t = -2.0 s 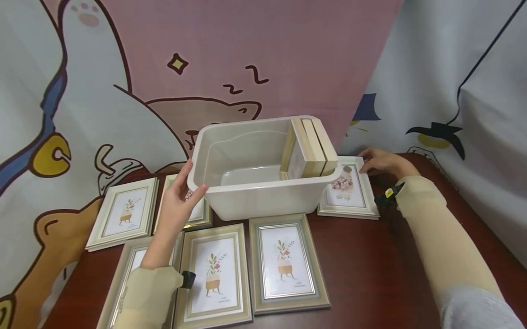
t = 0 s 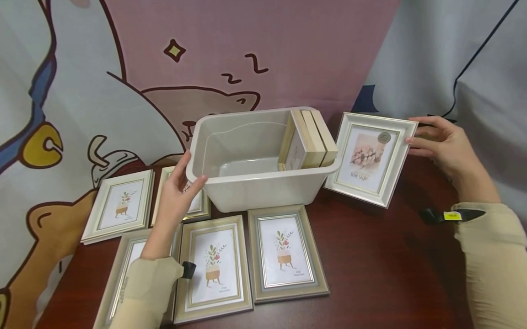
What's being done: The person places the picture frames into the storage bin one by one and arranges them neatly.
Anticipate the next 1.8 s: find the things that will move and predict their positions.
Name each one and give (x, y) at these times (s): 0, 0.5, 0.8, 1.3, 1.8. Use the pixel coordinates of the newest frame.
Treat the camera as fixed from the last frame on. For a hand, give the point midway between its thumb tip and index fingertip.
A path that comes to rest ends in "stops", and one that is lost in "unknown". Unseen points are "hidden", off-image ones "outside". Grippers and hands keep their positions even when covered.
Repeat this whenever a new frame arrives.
white picture frame with pink flower photo: (369, 158) (377, 145) (386, 124) (398, 82) (378, 53)
right hand: (415, 131) (428, 118) (445, 98) (480, 48) (478, 10)

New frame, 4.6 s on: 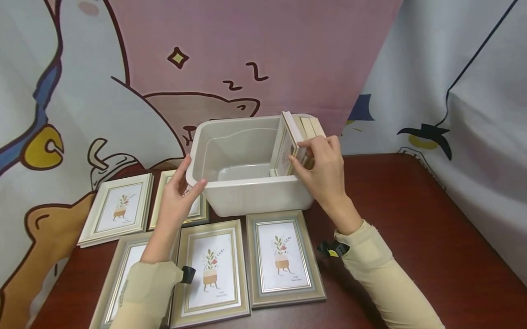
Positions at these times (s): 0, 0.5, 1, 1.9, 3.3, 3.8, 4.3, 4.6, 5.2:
white picture frame with pink flower photo: (287, 146) (284, 147) (285, 148) (286, 127) stops
beige picture frame with blue-gray trim: (284, 257) (284, 257) (284, 257) (284, 257) (284, 263) (290, 251) (290, 210) (288, 167) (275, 100)
right hand: (301, 150) (298, 157) (307, 160) (328, 198) (310, 221) (320, 208) (337, 168) (351, 131) (348, 85)

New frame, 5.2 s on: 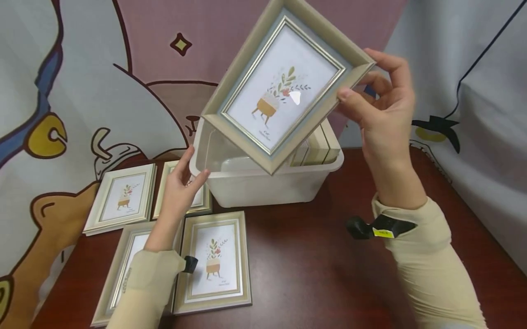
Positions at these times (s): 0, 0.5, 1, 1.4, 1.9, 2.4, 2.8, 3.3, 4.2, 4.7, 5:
beige picture frame with blue-gray trim: (282, 88) (280, 110) (281, 130) (279, 138) (273, 142) (276, 142) (277, 142) (274, 142) (284, 140) stops
left hand: (204, 159) (205, 158) (205, 159) (204, 159) (204, 159) (204, 159) (204, 158) (205, 159) (289, 149) (297, 144) (297, 142)
right hand: (359, 73) (320, 99) (297, 125) (292, 138) (290, 147) (287, 148) (287, 148) (287, 159) (320, 135) (341, 143) (342, 143)

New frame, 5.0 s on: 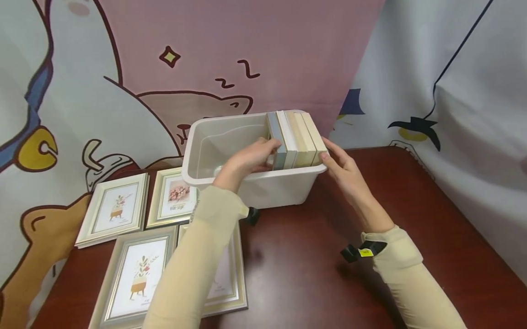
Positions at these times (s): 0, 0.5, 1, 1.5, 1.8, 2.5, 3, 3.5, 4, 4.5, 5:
cream-gold picture frame with plant print: (222, 269) (222, 269) (222, 269) (222, 269) (222, 269) (223, 267) (227, 265) (227, 265) (220, 254) (186, 209) (166, 129)
left hand: (285, 146) (258, 136) (194, 174) (181, 218) (186, 224) (209, 232) (207, 235) (202, 231) (194, 216) (137, 166) (111, 69)

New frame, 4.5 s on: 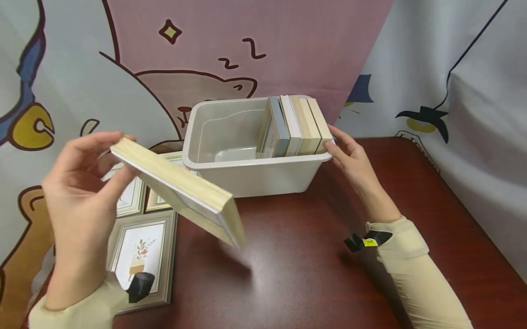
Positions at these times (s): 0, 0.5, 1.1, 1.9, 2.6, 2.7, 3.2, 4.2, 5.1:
cream-gold picture frame with plant print: (188, 196) (166, 106) (234, 115) (268, 129) (268, 129) (268, 129) (264, 130) stops
left hand: (135, 149) (105, 39) (214, 70) (264, 104) (278, 119) (276, 118) (266, 118) (139, 162) (117, 227)

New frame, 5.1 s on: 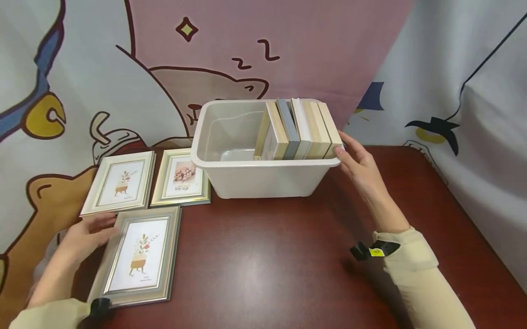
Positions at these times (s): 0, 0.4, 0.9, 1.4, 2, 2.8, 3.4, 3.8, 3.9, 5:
silver-gray picture frame with plant print: (139, 256) (140, 255) (141, 255) (141, 247) (131, 195) (198, 89) (259, 130) (269, 133) stops
left hand: (121, 220) (122, 229) (121, 227) (118, 209) (95, 155) (160, 58) (241, 104) (265, 118) (270, 127) (277, 128)

